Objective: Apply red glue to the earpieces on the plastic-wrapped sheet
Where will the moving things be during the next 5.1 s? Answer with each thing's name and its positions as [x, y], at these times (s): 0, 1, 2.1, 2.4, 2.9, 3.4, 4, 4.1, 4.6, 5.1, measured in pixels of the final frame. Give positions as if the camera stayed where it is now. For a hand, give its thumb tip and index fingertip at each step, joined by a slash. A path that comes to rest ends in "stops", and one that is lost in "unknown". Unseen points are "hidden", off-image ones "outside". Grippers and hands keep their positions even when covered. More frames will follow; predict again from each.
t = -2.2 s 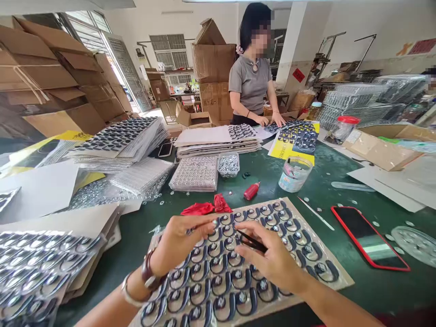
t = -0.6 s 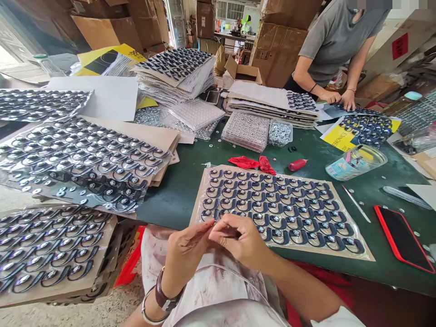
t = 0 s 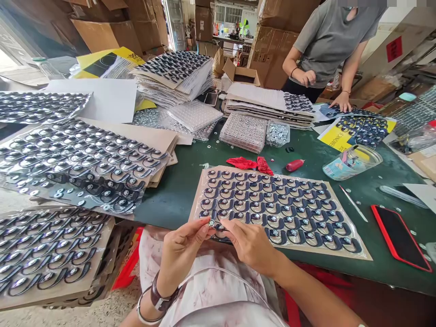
red glue squeeze bottle: [294, 165] [294, 165] [294, 165] [294, 165] [294, 165] [294, 165] [294, 165] [294, 165] [294, 165] [291, 148]
black tweezers: [223, 228] [232, 234] hidden hidden hidden hidden hidden hidden hidden [240, 177]
left hand: [208, 232]/[210, 221] [224, 233]/[225, 224] [244, 174]/[248, 174] [250, 177]/[254, 178] [251, 180]/[255, 180] [251, 182]/[255, 181] [255, 181]/[258, 178] [257, 183]/[259, 179] [264, 178]/[268, 173] [244, 177]/[249, 174]
right hand: [228, 234]/[220, 223] [237, 239]/[226, 227] [268, 180]/[262, 180] [268, 180]/[262, 180] [267, 180]/[261, 179] [267, 180]/[261, 179] [269, 179]/[261, 178] [271, 178]/[263, 178] [282, 183]/[272, 182] [282, 149]/[285, 143]

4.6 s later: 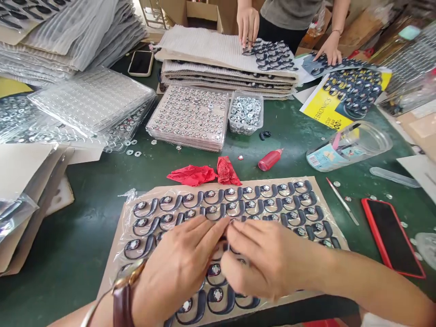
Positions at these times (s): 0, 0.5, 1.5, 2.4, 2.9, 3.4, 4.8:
red glue squeeze bottle: [270, 160] [263, 146] [229, 186] [230, 189] [231, 186] [231, 185] [236, 190]
black tweezers: hidden [155, 256] [201, 253] [200, 252] [200, 251] [193, 243] [177, 251]
left hand: [211, 236]/[222, 218] [169, 249]/[181, 236] [208, 243]/[214, 228] [208, 244]/[214, 229] [205, 244]/[214, 229] [202, 233]/[213, 224] [193, 239]/[201, 232]
right hand: [243, 244]/[227, 238] [247, 154]/[251, 142] [211, 196]/[215, 193] [211, 198]/[216, 191] [211, 195]/[217, 192] [212, 193]/[218, 196] [214, 206]/[220, 199]

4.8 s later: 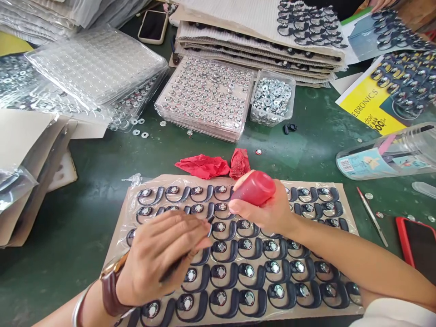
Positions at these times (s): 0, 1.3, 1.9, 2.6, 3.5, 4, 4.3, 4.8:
red glue squeeze bottle: [253, 190] [396, 246] [198, 290] [194, 298] [199, 292] [205, 285] [204, 279] [202, 287]
black tweezers: [183, 254] hidden outside outside outside outside outside outside
right hand: [230, 208]/[236, 200] [421, 231]/[374, 235] [172, 311]/[181, 292] [167, 322]/[175, 303] [169, 313]/[180, 292] [176, 303]/[186, 285] [176, 297]/[186, 277] [171, 305]/[185, 304]

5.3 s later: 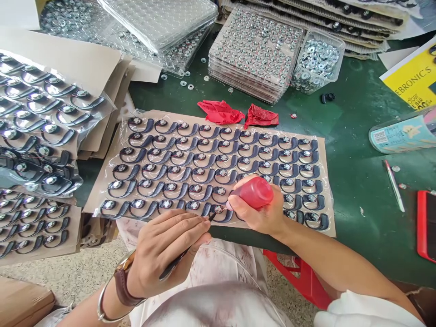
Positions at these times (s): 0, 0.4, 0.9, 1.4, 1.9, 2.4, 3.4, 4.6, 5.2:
red glue squeeze bottle: [253, 193] [247, 196] [277, 195] [254, 176] [249, 174] [255, 173] [256, 175] [311, 166] [246, 150]
black tweezers: [183, 251] [177, 240] [174, 238] [195, 230] [197, 233] [197, 231] [187, 213] [185, 211] [206, 203]
left hand: [203, 235]/[212, 230] [200, 226]/[208, 225] [199, 225]/[207, 225] [208, 221]/[216, 211] [209, 224]/[216, 212] [209, 223]/[217, 212] [205, 204]/[215, 201] [207, 202]/[215, 200] [213, 197]/[222, 189]
right hand: [228, 199]/[233, 194] [225, 204]/[229, 198] [246, 211]/[250, 195] [232, 181]/[236, 175] [228, 178]/[231, 180] [234, 175]/[238, 176] [236, 177]/[241, 181] [286, 174]/[280, 166] [227, 158]/[231, 151]

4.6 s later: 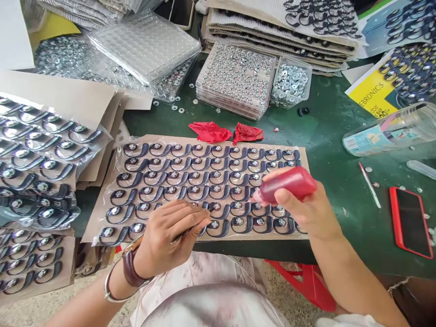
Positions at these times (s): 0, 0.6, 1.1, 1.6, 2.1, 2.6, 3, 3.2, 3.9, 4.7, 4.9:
red glue squeeze bottle: [287, 185] [236, 170] [236, 169] [241, 167] [240, 165] [240, 167] [238, 173] [247, 155] [238, 148] stops
black tweezers: [185, 233] [203, 223] [203, 222] [203, 222] [201, 221] [192, 210] [186, 190] [185, 201] [202, 200] [204, 203] [204, 203]
left hand: [204, 222]/[211, 220] [209, 217]/[217, 207] [209, 216]/[217, 206] [210, 217]/[216, 206] [207, 214]/[217, 204] [202, 202]/[214, 197] [203, 189]/[210, 188] [204, 195]/[211, 192] [205, 196]/[216, 188] [208, 198]/[217, 189] [208, 200]/[217, 190]
right hand: [268, 193]/[264, 185] [219, 179]/[222, 171] [219, 177]/[224, 174] [223, 172]/[227, 171] [223, 170]/[227, 176] [223, 172]/[227, 175] [220, 182]/[226, 177] [232, 164]/[234, 169] [220, 158]/[224, 153] stops

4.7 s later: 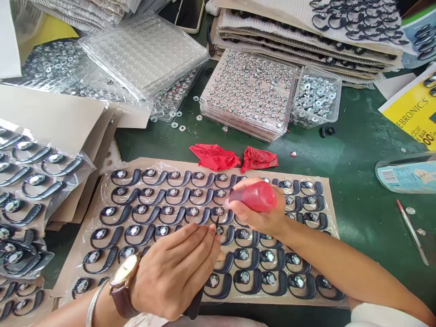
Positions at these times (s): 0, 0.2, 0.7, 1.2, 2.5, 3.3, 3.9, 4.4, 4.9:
red glue squeeze bottle: [254, 197] [252, 194] [251, 191] [250, 193] [246, 175] [252, 170] [252, 168] [249, 172] [259, 163]
black tweezers: [203, 272] [203, 271] [198, 266] [188, 247] [207, 240] [206, 239] [201, 232] [190, 219] [185, 214]
left hand: [209, 264]/[222, 244] [209, 265]/[222, 246] [205, 254]/[220, 240] [202, 236]/[218, 233] [208, 236]/[222, 221] [209, 236]/[223, 219] [207, 225]/[222, 215] [203, 209]/[219, 206] [206, 206]/[217, 204]
right hand: [228, 205]/[237, 198] [229, 200]/[236, 196] [229, 196]/[236, 200] [228, 201]/[232, 197] [225, 186]/[230, 175] [231, 176]/[235, 180] [231, 174]/[236, 182] [228, 179]/[233, 182] [235, 175]/[241, 179]

